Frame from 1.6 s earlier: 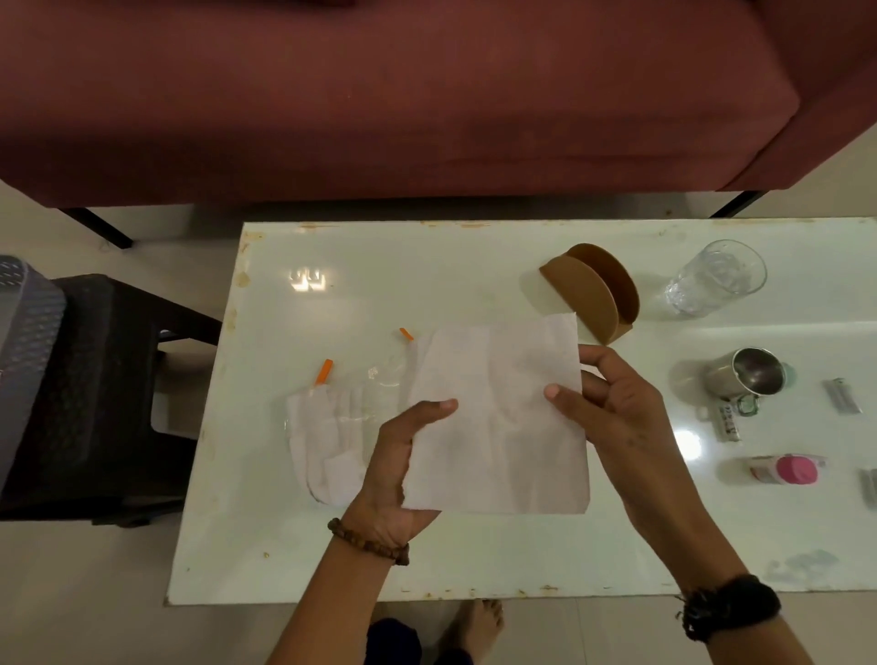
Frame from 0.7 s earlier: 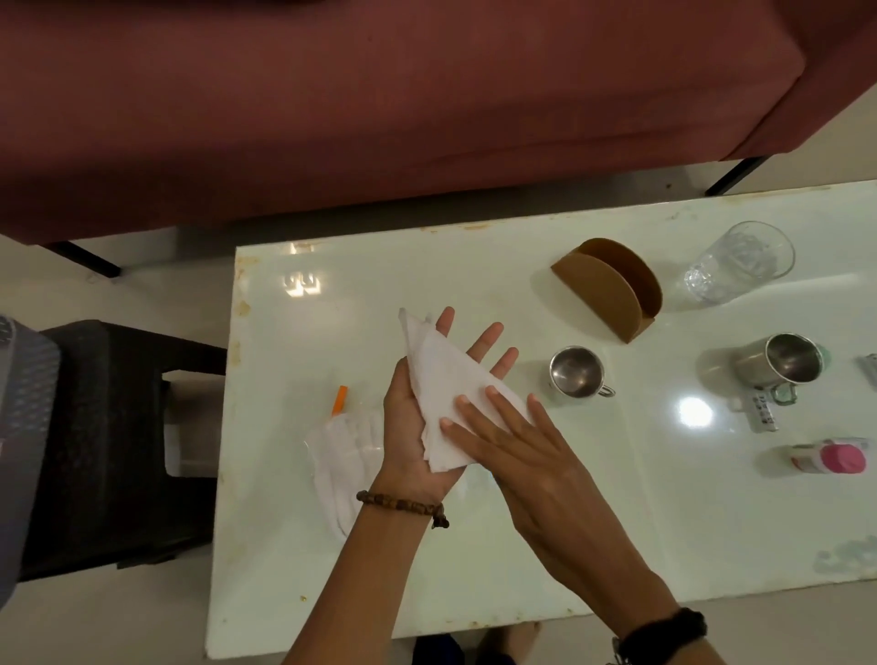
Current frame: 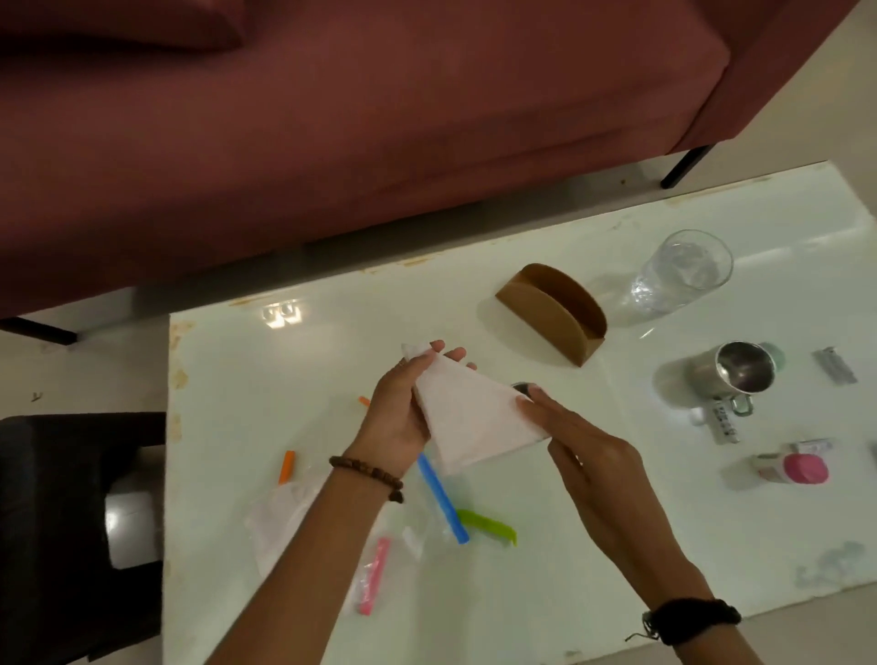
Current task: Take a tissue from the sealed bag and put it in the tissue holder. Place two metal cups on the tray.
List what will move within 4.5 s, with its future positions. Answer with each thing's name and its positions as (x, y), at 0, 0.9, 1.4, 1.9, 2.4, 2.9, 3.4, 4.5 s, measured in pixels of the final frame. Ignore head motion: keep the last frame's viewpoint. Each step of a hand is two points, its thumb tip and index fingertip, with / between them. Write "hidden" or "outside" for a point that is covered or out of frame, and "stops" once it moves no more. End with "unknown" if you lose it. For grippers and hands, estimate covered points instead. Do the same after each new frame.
white paper tissue: (470, 409) (567, 305) (568, 299) (584, 309) stops
small steel cup: (523, 389) (523, 389) (523, 389) (523, 389) (523, 389) (523, 389) (523, 389) (360, 450)
small steel cup: (736, 370) (736, 370) (736, 370) (736, 370) (736, 370) (736, 370) (736, 370) (495, 430)
left hand: (439, 350)/(448, 346) (520, 262)/(511, 271) (542, 299)/(531, 294) (572, 311)/(563, 294) (570, 302)/(557, 290) (585, 369)/(594, 358) (581, 419)/(568, 427) (372, 476)/(390, 472)
right hand: (552, 444)/(517, 396) (615, 336)/(617, 334) (602, 332)/(604, 296) (612, 334)/(595, 311) (607, 329)/(588, 313) (636, 360)/(632, 337) (744, 423)/(767, 419) (507, 455)/(481, 470)

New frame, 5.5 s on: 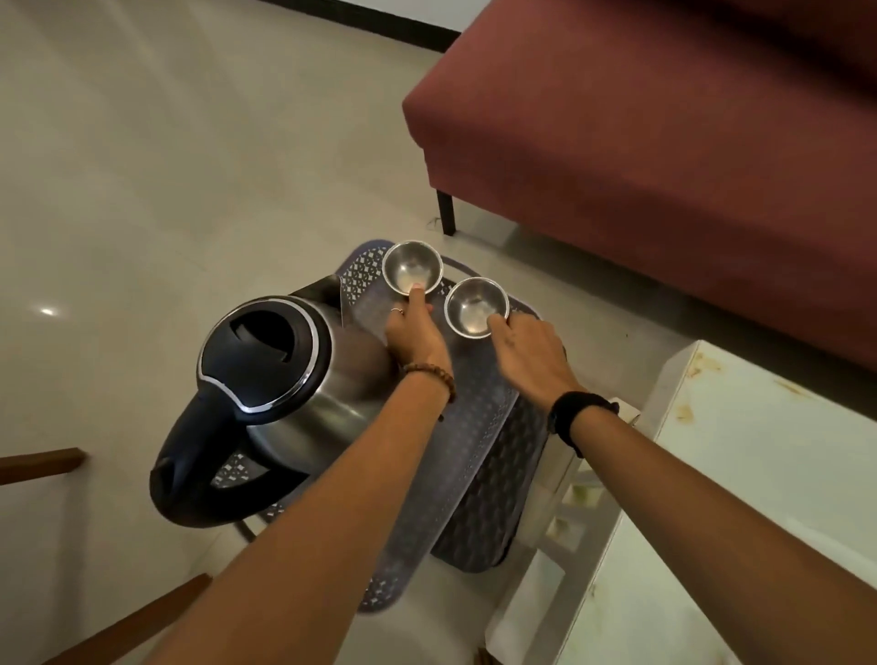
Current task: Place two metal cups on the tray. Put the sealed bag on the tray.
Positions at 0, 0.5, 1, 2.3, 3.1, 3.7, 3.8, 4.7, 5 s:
small steel cup: (412, 269) (408, 299) (400, 297) stops
clear zip bag of tissues with blue seal: hidden hidden hidden outside outside outside outside (508, 329) (438, 290)
left hand: (418, 286)/(439, 300) (418, 311)/(441, 330) (523, 369)/(514, 341) outside outside outside outside (493, 436)/(459, 397) (456, 386)/(405, 348)
right hand: (498, 316)/(511, 350) (501, 326)/(502, 351) (561, 373)/(547, 380) outside outside outside outside (610, 464)/(565, 426) (507, 351)/(460, 337)

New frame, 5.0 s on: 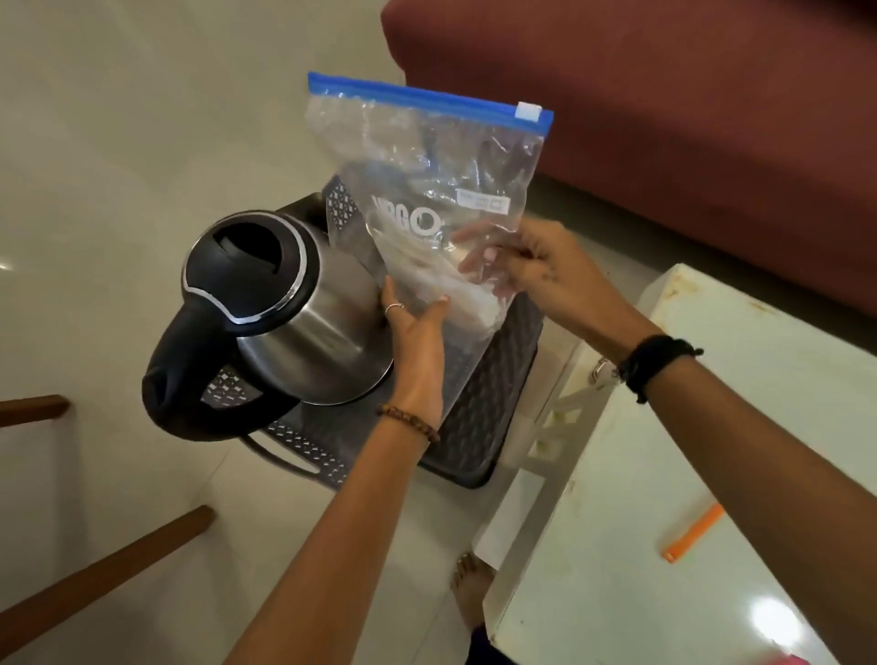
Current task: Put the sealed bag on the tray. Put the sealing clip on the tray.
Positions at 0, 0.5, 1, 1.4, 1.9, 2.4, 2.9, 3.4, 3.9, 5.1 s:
clear zip bag of tissues with blue seal: (429, 203) (419, 213) (409, 194) (401, 192) (406, 209) stops
straight orange sealing clip: (693, 532) (693, 532) (693, 532) (693, 532) (693, 532) (720, 505) (657, 452) (420, 354) (429, 373) (429, 373)
curved orange sealing clip: (863, 551) (863, 551) (863, 551) (863, 551) (863, 551) (842, 542) (668, 483) (431, 352) (444, 366) (444, 366)
pink sealing clip: (787, 660) (787, 660) (787, 660) (787, 660) (787, 660) (787, 660) (787, 660) (787, 660) (787, 660) (668, 521)
lime green sealing clip: outside outside outside outside outside outside outside outside outside (676, 534)
left hand: (448, 298)/(397, 264) (461, 294)/(378, 265) (437, 274)/(369, 240) (464, 299)/(398, 249) (797, 580)/(821, 557) (715, 535)/(719, 506) (657, 485)/(663, 457) (410, 373)/(413, 355) (626, 507)/(651, 475) (689, 532)/(691, 486)
right hand: (499, 256)/(454, 241) (473, 227)/(448, 232) (455, 250)/(450, 249) (470, 267)/(476, 240) (819, 566)/(808, 547) outside (682, 504)/(697, 517) (431, 363)/(435, 341) (620, 488)/(635, 475) (702, 544)/(725, 532)

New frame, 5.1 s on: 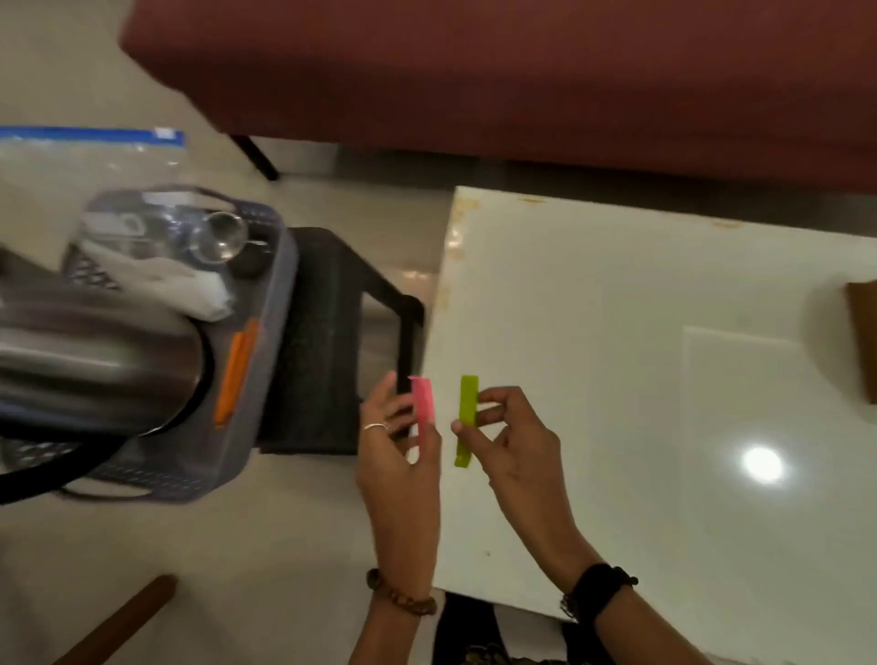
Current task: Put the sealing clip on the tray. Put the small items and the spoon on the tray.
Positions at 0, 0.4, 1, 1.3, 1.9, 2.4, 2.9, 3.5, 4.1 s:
pink sealing clip: (423, 409) (201, 389) (193, 412) stops
lime green sealing clip: (467, 418) (228, 380) (217, 374) stops
white printed battery: hidden hidden hidden outside outside outside (754, 418) hidden hidden
white printed battery: hidden hidden hidden hidden outside outside (738, 426) (196, 425) hidden
left hand: (435, 411)/(402, 372) (202, 383)/(182, 359) (507, 430)/(521, 417) (842, 531)/(859, 534) outside outside (700, 413)/(706, 398) (208, 420)/(210, 424) (470, 397)/(474, 395)
right hand: (454, 416)/(470, 399) (181, 380)/(203, 333) (524, 404)/(523, 393) outside outside outside (731, 423)/(728, 440) (203, 397)/(208, 376) (491, 371)/(483, 373)

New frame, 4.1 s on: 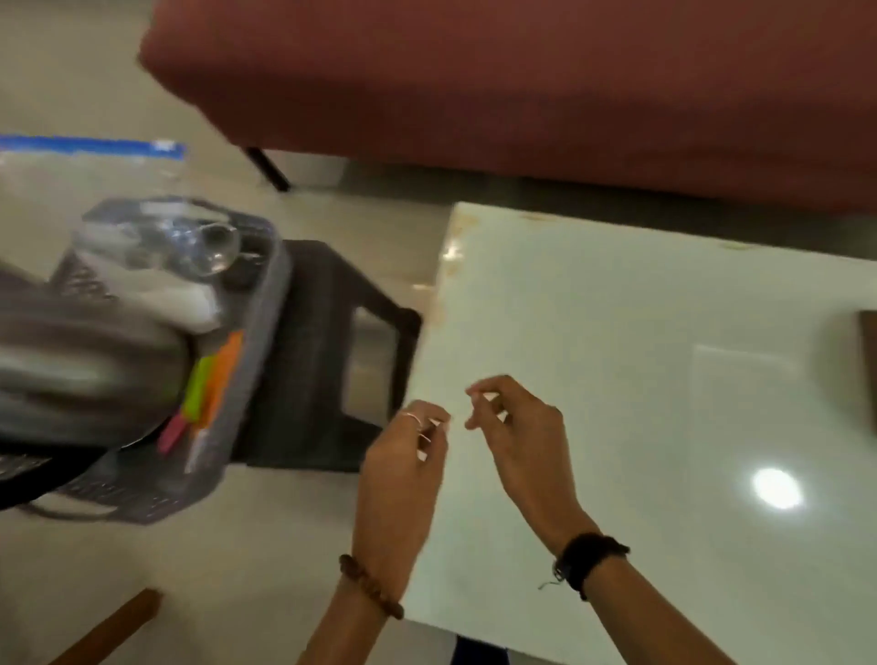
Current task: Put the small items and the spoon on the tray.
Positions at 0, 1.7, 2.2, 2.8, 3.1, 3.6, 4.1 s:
small white bottle with pink cap: hidden (811, 508) (828, 512) outside (844, 496) (246, 336) (206, 322)
mint green spoon: outside outside outside outside outside (305, 314) hidden
left hand: (449, 422)/(454, 419) (856, 534)/(844, 500) (865, 532)/(843, 499) outside outside/(872, 482) (278, 347)/(232, 325) (205, 327)/(205, 314)
right hand: (473, 394)/(464, 396) outside unknown

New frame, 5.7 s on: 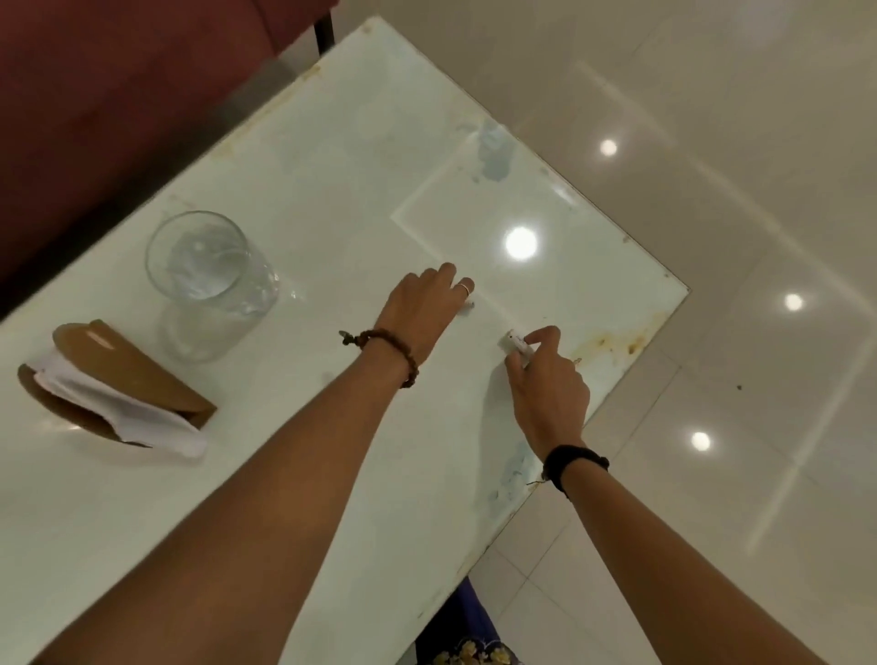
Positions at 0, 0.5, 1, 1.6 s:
small grey-white battery: (465, 300) outside outside outside
small grey-white battery: (519, 344) (112, 662) outside outside
left hand: (440, 295)/(461, 272) (94, 645)/(86, 647) outside outside
right hand: (520, 344)/(532, 344) (128, 646)/(144, 657) outside outside

